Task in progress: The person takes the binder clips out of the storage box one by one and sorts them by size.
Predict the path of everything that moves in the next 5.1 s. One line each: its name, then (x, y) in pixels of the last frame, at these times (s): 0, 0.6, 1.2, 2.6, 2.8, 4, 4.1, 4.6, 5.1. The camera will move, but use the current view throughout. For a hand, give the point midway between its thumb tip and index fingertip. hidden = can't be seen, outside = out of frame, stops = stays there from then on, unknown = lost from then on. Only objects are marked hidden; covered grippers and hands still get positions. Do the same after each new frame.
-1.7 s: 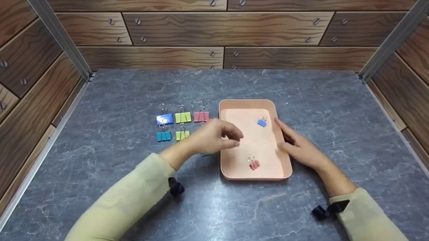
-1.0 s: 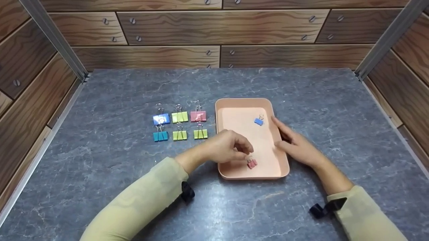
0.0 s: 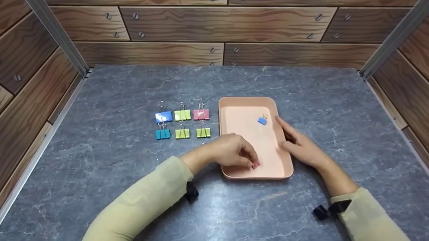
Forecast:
small pink binder clip: (255, 164) (255, 163) (252, 148) (190, 139) (187, 143) (182, 150) stops
left hand: (260, 168) (260, 165) (259, 147) (197, 137) (195, 141) (192, 148) stops

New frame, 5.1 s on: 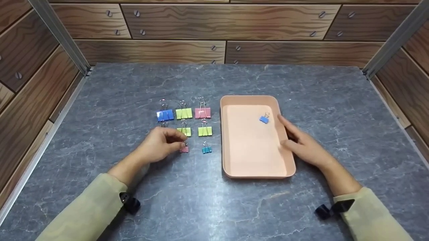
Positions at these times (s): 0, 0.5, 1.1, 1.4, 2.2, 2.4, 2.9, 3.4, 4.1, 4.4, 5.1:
small blue binder clip: (264, 119) (264, 119) (264, 119) (264, 119) (264, 119) (264, 119) (264, 119) (264, 121) (265, 119) (268, 110) (247, 104)
left hand: (193, 146) (197, 132) (249, 113) (268, 113) (270, 112) (274, 110) (276, 116) (274, 119) (272, 117) (275, 109) (254, 104)

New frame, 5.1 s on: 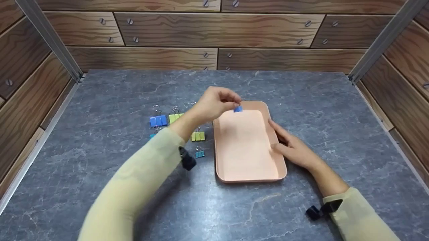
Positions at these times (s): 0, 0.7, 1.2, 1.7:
small blue binder clip: (238, 108) (195, 129) (170, 142) (156, 151)
left hand: (245, 108) (204, 128) (178, 140) (165, 149)

